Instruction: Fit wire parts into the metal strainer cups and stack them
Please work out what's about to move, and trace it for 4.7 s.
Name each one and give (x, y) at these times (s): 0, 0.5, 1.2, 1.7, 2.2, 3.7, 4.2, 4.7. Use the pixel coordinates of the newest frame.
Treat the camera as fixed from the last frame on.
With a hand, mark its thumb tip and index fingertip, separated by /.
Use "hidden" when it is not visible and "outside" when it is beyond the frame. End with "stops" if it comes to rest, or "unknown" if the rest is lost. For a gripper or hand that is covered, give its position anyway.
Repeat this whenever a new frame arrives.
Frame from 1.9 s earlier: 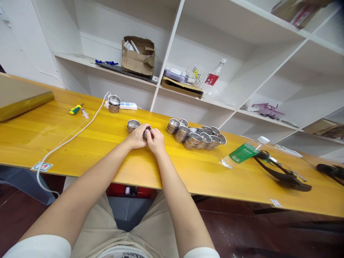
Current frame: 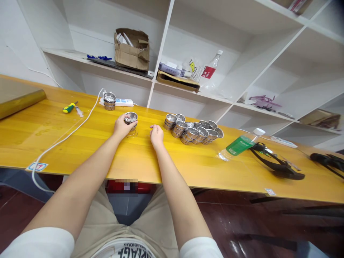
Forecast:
left hand: (137, 122)/(131, 119) (135, 123)/(127, 115) (138, 122)/(130, 124) (138, 128)/(134, 132) (137, 136)/(136, 134) (136, 135)/(138, 133) (138, 136)/(140, 134) (142, 129)/(142, 126)
right hand: (154, 124)/(150, 128) (148, 131)/(146, 133) (149, 131)/(146, 133) (149, 130)/(147, 132) (149, 131)/(147, 133) (143, 131)/(140, 133) (145, 131)/(143, 133) (146, 132)/(144, 134)

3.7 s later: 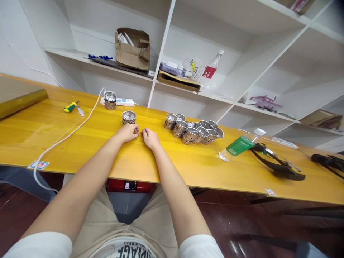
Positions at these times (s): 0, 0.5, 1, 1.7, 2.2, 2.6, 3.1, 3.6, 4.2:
metal strainer cup: (129, 116) (129, 116) (129, 116) (129, 116) (129, 116) (129, 115) (127, 115) (140, 122) (141, 126)
left hand: (136, 134)/(138, 133) (138, 135)/(140, 134) (142, 129)/(143, 126) (140, 136)/(141, 134) (142, 130)/(143, 126) (134, 122)/(132, 120) (132, 121)/(127, 120) (141, 129)/(139, 114) (141, 132)/(142, 120)
right hand: (143, 131)/(141, 133) (145, 131)/(143, 133) (147, 132)/(144, 134) (147, 134)/(146, 134) (148, 132)/(147, 133) (148, 131)/(147, 133) (148, 132)/(147, 133) (150, 127)/(149, 129) (152, 125)/(152, 128)

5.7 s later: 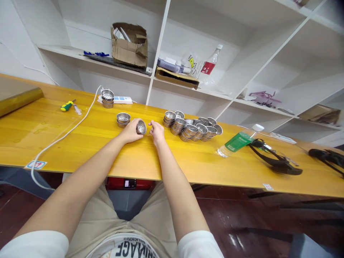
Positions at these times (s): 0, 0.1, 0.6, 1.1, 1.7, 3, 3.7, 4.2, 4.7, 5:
metal strainer cup: (141, 128) (141, 128) (142, 128) (142, 128) (143, 130) (143, 129) (143, 127) (149, 127) (145, 124) (145, 124)
left hand: (141, 134)/(143, 123) (141, 135)/(143, 123) (142, 134)/(144, 124) (143, 135)/(145, 126) (146, 135)/(147, 126) (147, 135)/(148, 126) (146, 133)/(145, 121) (130, 121)/(125, 118) stops
right hand: (151, 119)/(150, 125) (150, 119)/(150, 125) (151, 117)/(149, 124) (149, 119)/(148, 124) (148, 125)/(150, 128) (147, 124)/(149, 127) (145, 126)/(148, 129) (152, 127)/(152, 130) (142, 130)/(144, 129) (132, 136)/(131, 138)

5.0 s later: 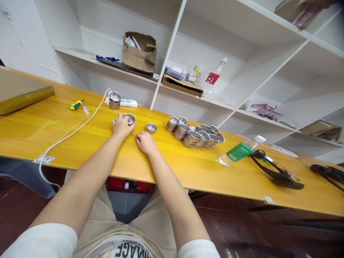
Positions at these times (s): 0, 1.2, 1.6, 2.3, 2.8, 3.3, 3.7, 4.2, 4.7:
metal strainer cup: (130, 119) (130, 118) (135, 119) (138, 121) (140, 123) (143, 127) (144, 126) (144, 127) (145, 129)
left hand: (133, 124)/(130, 121) (134, 123)/(131, 120) (137, 124)/(133, 113) (140, 126)/(137, 115) (142, 129)/(140, 115) (146, 134)/(145, 117) (146, 133)/(146, 118) (145, 132)/(147, 119) (146, 132)/(149, 123)
right hand: (136, 138)/(135, 139) (136, 144)/(135, 140) (143, 130)/(143, 132) (146, 124)/(146, 130) (157, 116)/(158, 128) (153, 117)/(153, 126) (153, 119)/(154, 127) (151, 122)/(153, 129) (149, 122)/(154, 131)

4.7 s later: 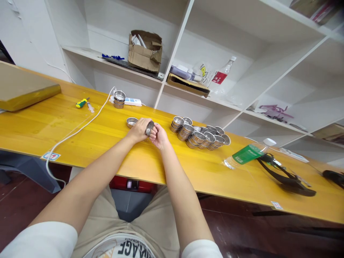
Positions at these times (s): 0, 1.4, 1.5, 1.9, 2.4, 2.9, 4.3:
metal strainer cup: (149, 128) (165, 121) (161, 123) (155, 124) stops
metal strainer cup: (132, 122) (132, 122) (132, 122) (135, 122) (135, 120) (137, 120) (150, 128)
left hand: (150, 131)/(153, 123) (142, 125)/(137, 119) (141, 126)/(136, 121) (138, 126)/(136, 123) (139, 125)/(137, 122) (140, 125)/(136, 117) (150, 136)/(150, 122)
right hand: (153, 121)/(158, 131) (166, 122)/(167, 126) (164, 123)/(165, 126) (160, 124)/(160, 128) (142, 139)/(141, 140) (145, 140)/(147, 139) (156, 119)/(158, 128)

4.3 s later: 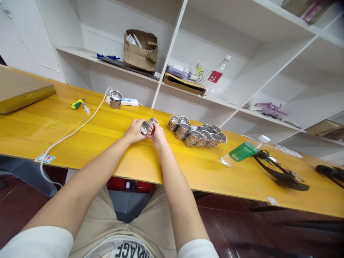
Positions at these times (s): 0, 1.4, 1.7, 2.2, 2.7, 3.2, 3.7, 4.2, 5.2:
metal strainer cup: (145, 128) (147, 131) (147, 131) (147, 131) (147, 132) (147, 132) (146, 129) (147, 128) (154, 123)
left hand: (148, 136)/(147, 122) (149, 140)/(150, 125) (150, 140)/(150, 126) (150, 140)/(150, 126) (150, 140)/(150, 127) (150, 139)/(151, 127) (148, 135)/(148, 122) (150, 135)/(149, 120) (140, 125)/(134, 129)
right hand: (153, 119)/(154, 128) (150, 125)/(153, 132) (150, 125)/(154, 132) (150, 126)/(155, 132) (149, 126)/(155, 132) (149, 125)/(154, 132) (148, 126)/(152, 129) (150, 127)/(153, 129) (156, 124)/(158, 127)

